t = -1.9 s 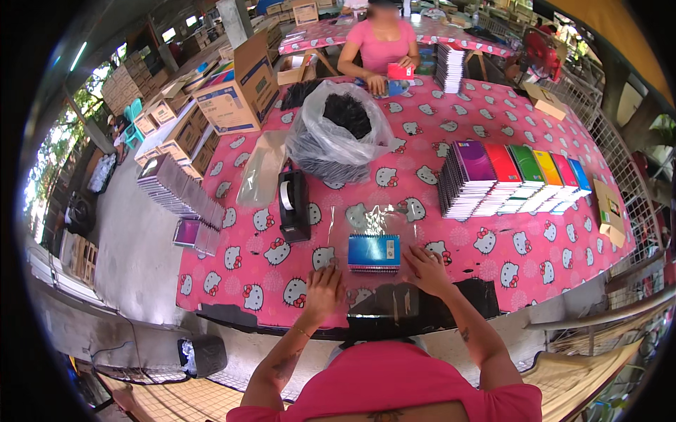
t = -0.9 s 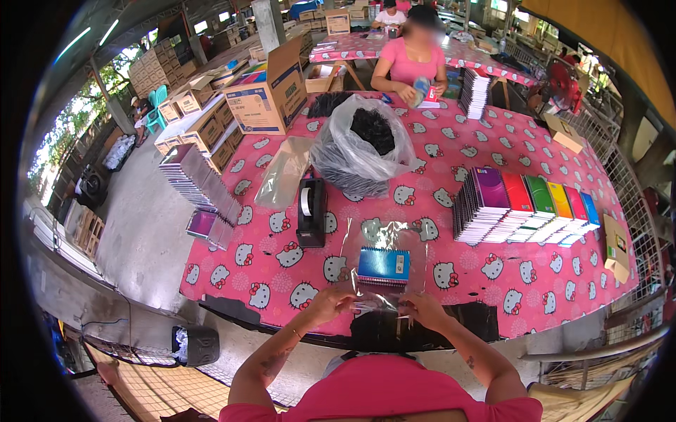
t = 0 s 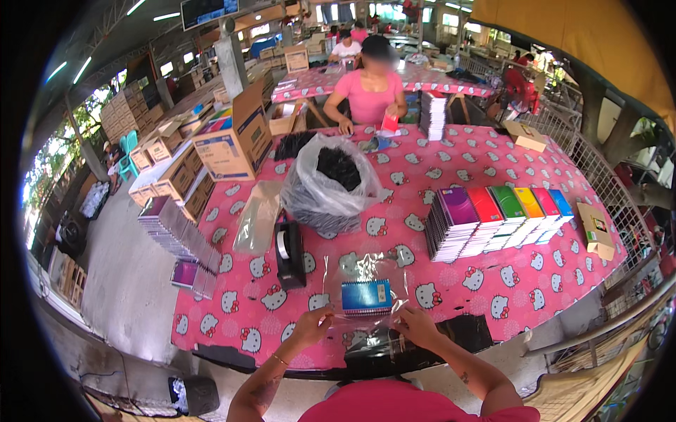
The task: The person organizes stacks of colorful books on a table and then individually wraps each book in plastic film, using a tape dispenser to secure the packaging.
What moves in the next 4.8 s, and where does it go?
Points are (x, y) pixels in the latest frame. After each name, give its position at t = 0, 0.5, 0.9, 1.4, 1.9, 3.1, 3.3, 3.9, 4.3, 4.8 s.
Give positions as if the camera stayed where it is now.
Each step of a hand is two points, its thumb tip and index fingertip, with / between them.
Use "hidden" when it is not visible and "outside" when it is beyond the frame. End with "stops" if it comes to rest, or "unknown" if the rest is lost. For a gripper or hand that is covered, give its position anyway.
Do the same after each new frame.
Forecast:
left hand: (332, 320)/(333, 313) (324, 297)/(326, 297) (327, 299)/(329, 298) (320, 306)/(321, 304) (319, 306)/(319, 305) (360, 263)/(359, 260) (360, 264)/(359, 260) (356, 288)/(356, 282) (362, 306)/(365, 299) (360, 306)/(362, 294)
right hand: (395, 326)/(397, 316) (352, 330)/(351, 310) (345, 369)/(341, 355) (361, 364)/(365, 349) (355, 367)/(359, 351) (350, 331)/(352, 308) (350, 333)/(351, 309) (353, 327)/(350, 308) (356, 331)/(354, 314) (379, 303)/(380, 276)

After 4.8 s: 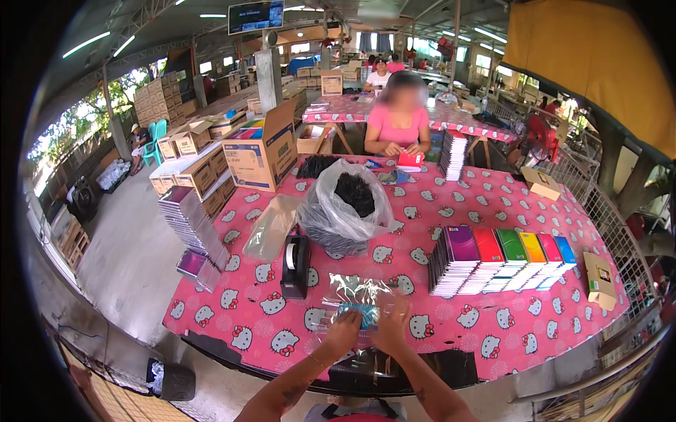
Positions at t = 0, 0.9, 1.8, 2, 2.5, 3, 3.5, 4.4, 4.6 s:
clear plastic film sheet: (357, 309) (359, 317) (363, 310) (377, 313) (359, 316) (355, 315) (354, 314) (361, 306) (358, 310)
left hand: (356, 326)/(360, 316) (291, 291)/(294, 292) (360, 334)/(351, 323) (357, 326)/(361, 313) (290, 286)/(285, 279) (288, 297)/(288, 295) (345, 308)/(347, 303) (356, 299)/(355, 285) (356, 302)/(358, 291)
right hand: (375, 326)/(380, 300) (373, 339)/(373, 323) (359, 314)/(362, 305) (372, 277)/(370, 292) (374, 319)/(373, 306) (348, 324)/(348, 308) (369, 319)/(374, 297) (370, 299)/(369, 288) (363, 302)/(362, 287)

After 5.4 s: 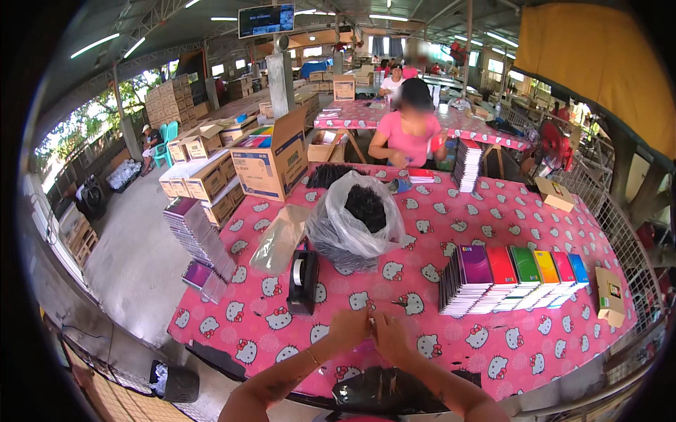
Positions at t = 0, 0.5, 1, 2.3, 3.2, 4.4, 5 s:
stack of spiral notebooks: (370, 335) (365, 334) (368, 334) (373, 336) (350, 350) (365, 353) (362, 350)
clear plastic film sheet: (370, 329) (365, 330) (366, 331) (382, 332) (346, 344) (364, 346) (362, 344)
left hand: (369, 325)/(365, 315) (294, 296)/(290, 293) (284, 310)/(281, 310) (353, 352)/(342, 329) (297, 291)/(297, 292) (364, 338)/(371, 335) (353, 346)/(355, 328)
right hand: (373, 330)/(372, 317) (375, 328)/(381, 309) (379, 327)/(385, 309) (380, 352)/(382, 331) (339, 357)/(347, 341) (367, 370)/(364, 348) (364, 339)/(362, 326)

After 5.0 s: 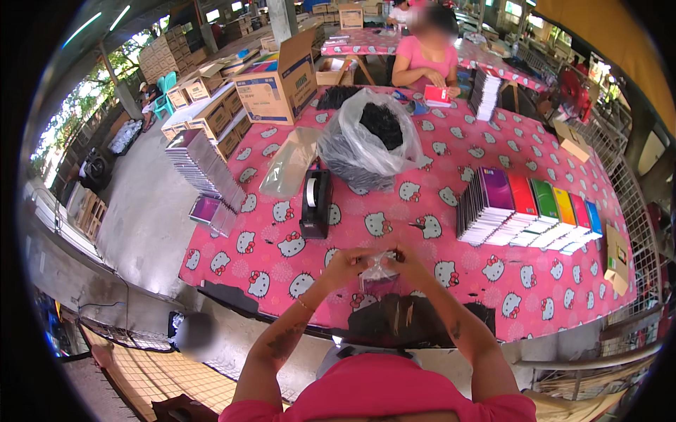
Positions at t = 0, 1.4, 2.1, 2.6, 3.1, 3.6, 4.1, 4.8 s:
stack of spiral notebooks: (379, 275) (385, 270) (383, 271) (379, 273) (374, 274) (214, 215) (200, 203) (200, 203)
clear plastic film sheet: (379, 268) (386, 265) (384, 268) (379, 269) (375, 271) (213, 214) (199, 198) hidden
clear plastic film sheet: hidden hidden hidden hidden hidden hidden (377, 261) (370, 236)
left hand: (371, 270)/(372, 251) (378, 262)/(378, 242) (310, 223)/(310, 224) (369, 255)/(368, 249) (364, 259)/(369, 252) (213, 218)/(209, 224) (241, 211)/(230, 206) (458, 250)/(458, 218)
right hand: (382, 262)/(379, 249) (388, 268)/(396, 251) (387, 266)/(391, 256) (385, 267)/(392, 256) (400, 273)/(406, 260) (426, 294)/(445, 276) (416, 257)/(420, 243) (553, 258)/(567, 241)

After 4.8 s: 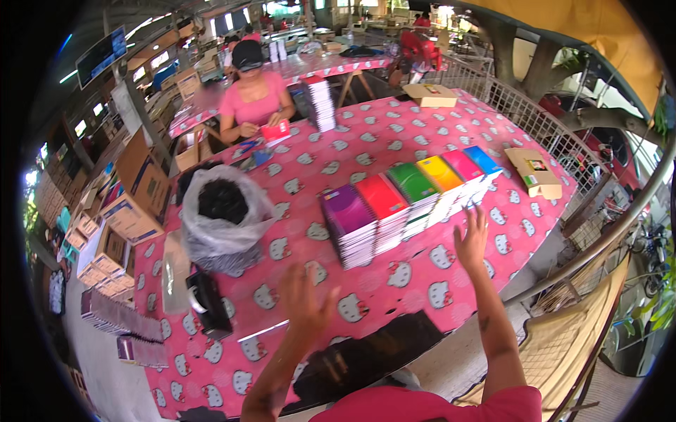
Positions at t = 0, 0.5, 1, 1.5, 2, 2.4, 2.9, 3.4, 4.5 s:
blue spiral notebook: (483, 160) (515, 184) (456, 269) hidden hidden hidden hidden hidden hidden
pink spiral notebook: (463, 166) (478, 169) (439, 273) hidden hidden hidden hidden hidden hidden
yellow spiral notebook: (439, 174) (439, 174) (449, 175) (453, 265) (469, 254) (469, 254) (469, 254) hidden hidden
red spiral notebook: (381, 196) (381, 196) (381, 196) (437, 244) (450, 265) hidden hidden hidden hidden
pink spiral notebook: hidden hidden (468, 167) (468, 167) (470, 169) (453, 276) hidden hidden hidden
green spiral notebook: (412, 183) (412, 183) (412, 183) (412, 183) (418, 180) (437, 246) (445, 268) hidden hidden
blue spiral notebook: hidden (494, 160) (494, 160) (494, 160) (494, 160) (494, 160) (493, 161) (461, 269) hidden
green spiral notebook: hidden hidden hidden hidden hidden (415, 184) (416, 182) (434, 284) hidden
purple spiral notebook: (346, 209) (346, 209) (346, 209) (346, 209) (346, 209) (346, 209) (346, 209) (346, 209) (447, 261)
left hand: (340, 292)/(319, 266) (471, 182)/(474, 173) (420, 259)/(421, 240) (435, 275)/(439, 261) (427, 201)/(426, 187) (447, 271)/(452, 255) (423, 201)/(423, 183) (451, 251)/(432, 253) (445, 289)/(449, 275)
right hand: (456, 231)/(463, 208) (518, 204)/(517, 197) (451, 220)/(450, 199) (450, 285)/(448, 276) (472, 202)/(467, 192) (464, 244)/(463, 227) (494, 182)/(493, 170) (457, 258)/(453, 250) (447, 269)/(458, 258)

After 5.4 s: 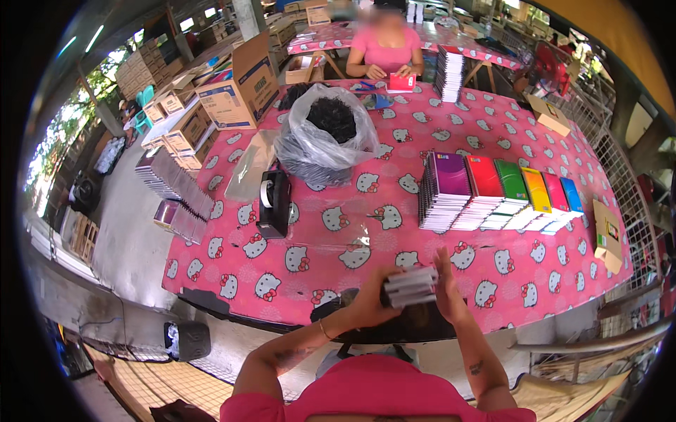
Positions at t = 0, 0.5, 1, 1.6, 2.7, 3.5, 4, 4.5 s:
clear plastic film sheet: (331, 230) (331, 230) (331, 230) (331, 230) (337, 243) (335, 236) (345, 231) (341, 240)
stack of colorful spiral notebooks: (409, 287) (401, 285) (405, 285) (341, 247) (339, 245) (337, 245) (341, 243) (345, 242)
left hand: (399, 309)/(402, 277) (397, 303)/(392, 269) (410, 306)/(405, 268) (328, 233)/(317, 239) (308, 287)/(307, 279) (338, 208)/(336, 205) (341, 213)/(343, 205) (335, 236)/(340, 225)
right hand: (435, 278)/(429, 259) (389, 303)/(414, 270) (390, 301)/(406, 273) (366, 275)/(367, 239) (372, 284)/(367, 278) (324, 274)/(325, 253) stops

